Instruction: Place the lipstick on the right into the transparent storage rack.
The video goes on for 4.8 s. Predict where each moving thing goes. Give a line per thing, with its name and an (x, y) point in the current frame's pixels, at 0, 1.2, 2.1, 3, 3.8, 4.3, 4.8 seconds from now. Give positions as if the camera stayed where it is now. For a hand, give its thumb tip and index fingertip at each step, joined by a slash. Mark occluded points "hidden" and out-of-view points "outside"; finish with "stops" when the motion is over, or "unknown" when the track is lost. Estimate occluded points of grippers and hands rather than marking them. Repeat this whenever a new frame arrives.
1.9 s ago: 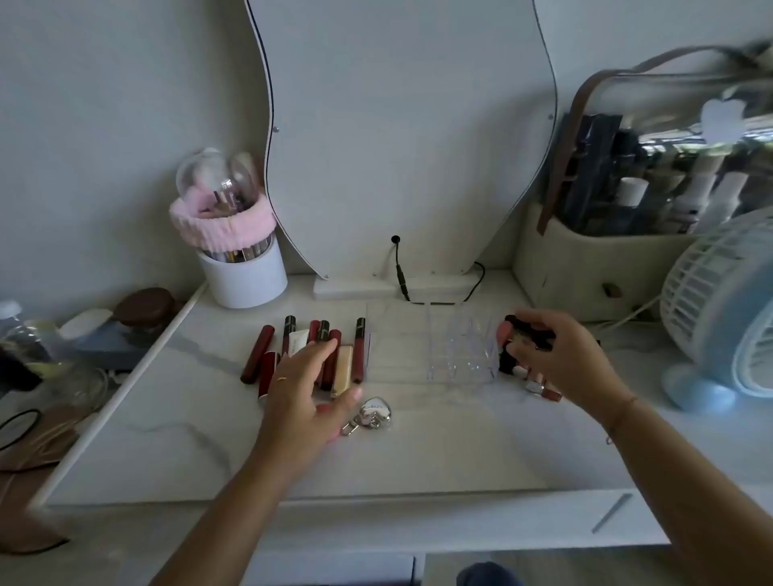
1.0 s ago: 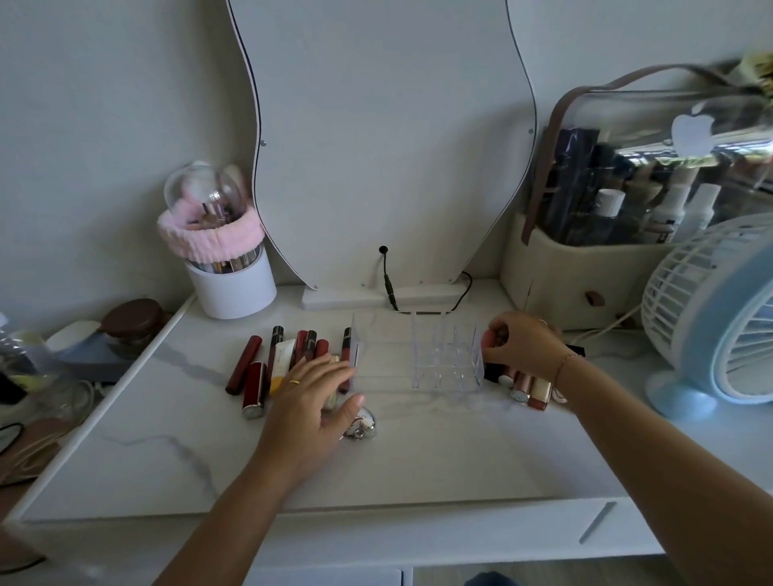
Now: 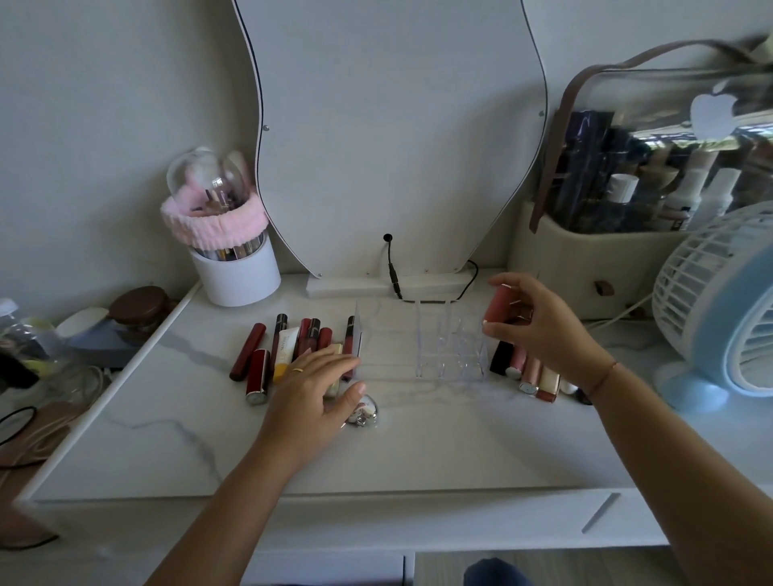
deep rose lipstick with silver end: (498, 306) (473, 352) stops
pink lipstick with silver end: (517, 362) (517, 362) (524, 338) (455, 328) (455, 352) stops
peach lipstick with silver end: (530, 375) (530, 375) (530, 375) (530, 375) (530, 375) (530, 375) (514, 344)
right hand: (482, 329)/(489, 281) (522, 318)/(521, 298) (501, 350)/(509, 309) (443, 333)/(440, 313) (453, 346)/(450, 332) (525, 366)/(530, 332) (496, 359)/(499, 324)

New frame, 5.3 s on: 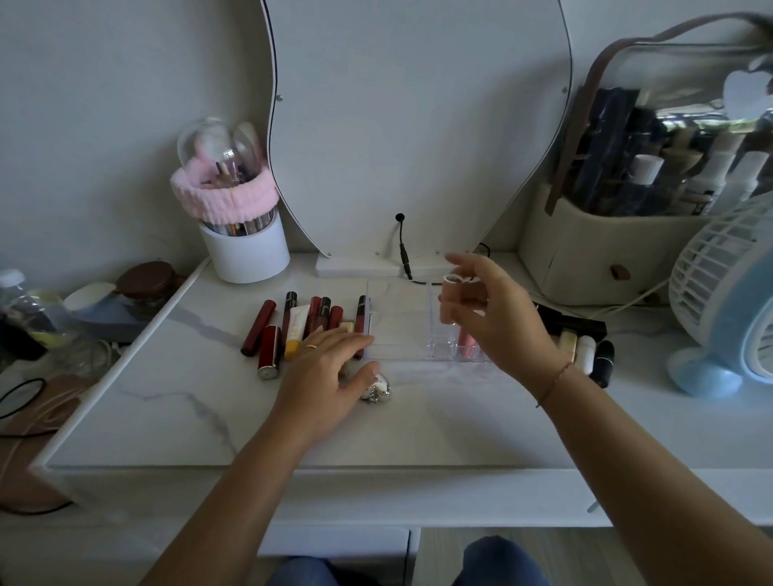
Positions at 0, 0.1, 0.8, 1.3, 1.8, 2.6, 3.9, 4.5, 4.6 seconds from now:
peach lipstick with silver end: (451, 300) (447, 304) (444, 333) stops
gold lipstick with coral end: (566, 347) (566, 347) (566, 347) (566, 347) (578, 352) (494, 275) (487, 292) stops
square black lipstick: (585, 327) (585, 327) (585, 327) (585, 327) (585, 327) (585, 327) (563, 282) (446, 254) (445, 259)
right hand: (447, 303)/(442, 267) (444, 303)/(440, 272) (448, 318)/(451, 295) (561, 380)/(542, 357) (547, 361)/(532, 346) (494, 257)/(493, 242) (550, 271)/(551, 257) (453, 243)/(449, 224) (452, 248)/(447, 229)

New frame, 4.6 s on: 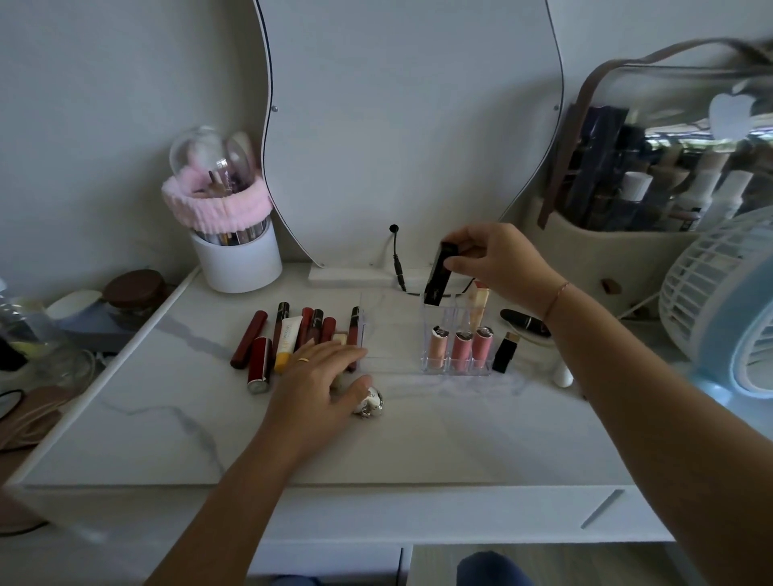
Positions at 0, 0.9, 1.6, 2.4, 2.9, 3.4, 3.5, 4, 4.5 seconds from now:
square black lipstick: (440, 273) (440, 303) stops
black bullet-shaped lipstick: (524, 321) (524, 321) (524, 321) (490, 250) (453, 283) (449, 295) stops
black lipstick with gold end: (505, 353) (505, 353) (505, 353) (505, 353) (505, 353) (505, 353) (505, 353) (506, 353) (506, 309)
right hand: (446, 261)/(440, 242) (435, 294)/(434, 285) (474, 260)/(472, 244) (493, 232)/(492, 211) (452, 269)/(443, 255) (447, 291)/(437, 271) (468, 280)/(461, 262) (518, 351)/(497, 334) (518, 317)/(517, 304)

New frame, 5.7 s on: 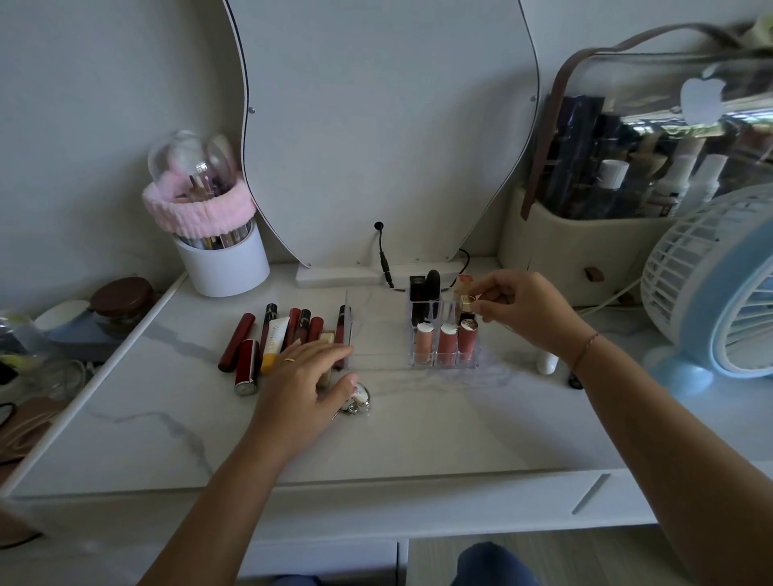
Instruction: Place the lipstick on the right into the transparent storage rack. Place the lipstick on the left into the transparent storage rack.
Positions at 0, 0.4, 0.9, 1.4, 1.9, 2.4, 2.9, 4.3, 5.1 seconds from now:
white bullet-shaped lipstick: (547, 361) (547, 361) (562, 361) (508, 295) (449, 286) (447, 305) stops
black bullet-shaped lipstick: (576, 378) (576, 378) (576, 378) (576, 378) (576, 378) (576, 378) (576, 378) (434, 275) (424, 308)
right hand: (471, 306)/(468, 294) (534, 322)/(527, 303) (551, 377)/(545, 346) (501, 306)/(505, 295) (440, 287)/(448, 270) (441, 304)/(449, 290) (513, 306)/(515, 294) (430, 269)/(434, 249) (454, 293)/(457, 274)

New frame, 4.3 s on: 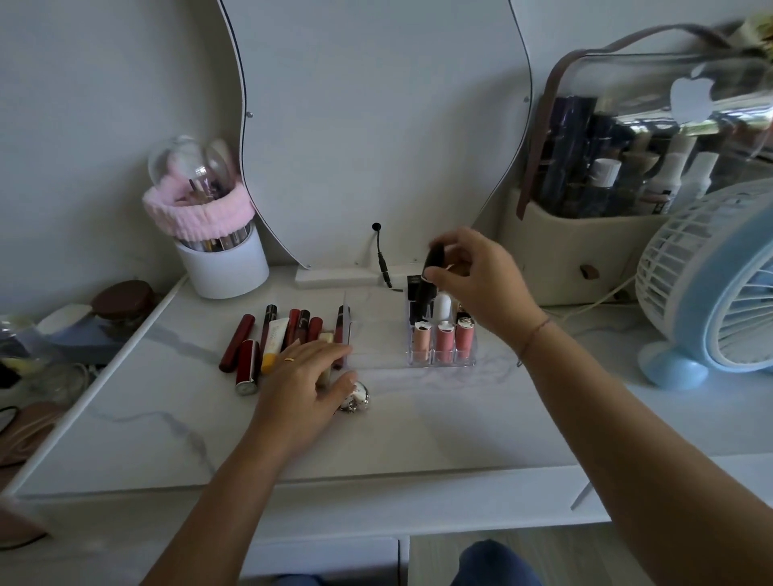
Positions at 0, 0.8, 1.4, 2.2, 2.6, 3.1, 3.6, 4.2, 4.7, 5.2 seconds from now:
black bullet-shaped lipstick: (430, 273) (422, 307) stops
dark red lip tint tube: (237, 343) (237, 343) (237, 343) (297, 262) (353, 293) (354, 298) stops
rose lip gloss with black cap: (267, 330) (267, 330) (267, 330) (267, 330) (267, 330) (267, 330) (267, 330) (261, 320) (343, 239) (365, 291)
left hand: (351, 373)/(349, 343) (353, 368)/(348, 344) (250, 319)/(238, 338) (296, 247)/(294, 236) (359, 280)/(355, 268) (362, 286)/(352, 272) (274, 299)/(262, 301) (272, 285)/(272, 280) (345, 207)/(343, 187) (368, 261)/(368, 247)
right hand: (427, 268)/(430, 248) (450, 292)/(453, 273) (455, 327)/(456, 307) (440, 354)/(456, 311) stops

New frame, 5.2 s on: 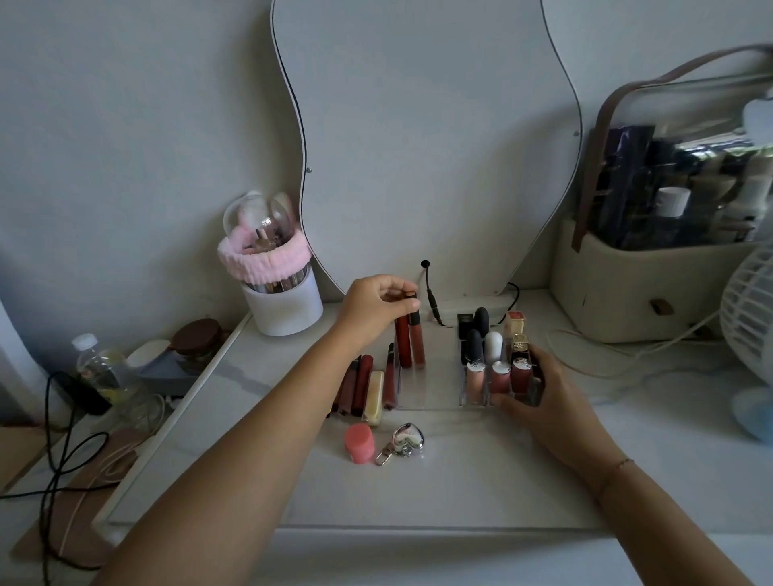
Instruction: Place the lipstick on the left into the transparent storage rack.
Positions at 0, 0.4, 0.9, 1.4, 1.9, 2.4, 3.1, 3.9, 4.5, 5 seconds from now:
bright red lip gloss tube: (341, 370) (341, 370) (341, 370) (341, 370) (341, 370) (341, 370) (338, 374) (408, 274) (428, 332) (427, 331)
left hand: (419, 300)/(418, 287) (420, 304)/(419, 286) (423, 306)/(421, 287) (375, 296)/(370, 277) (312, 378)/(306, 367) (357, 338)/(348, 342) (350, 345)/(337, 349) (399, 221)/(399, 209) (430, 296)/(434, 286) (406, 280)/(402, 273)

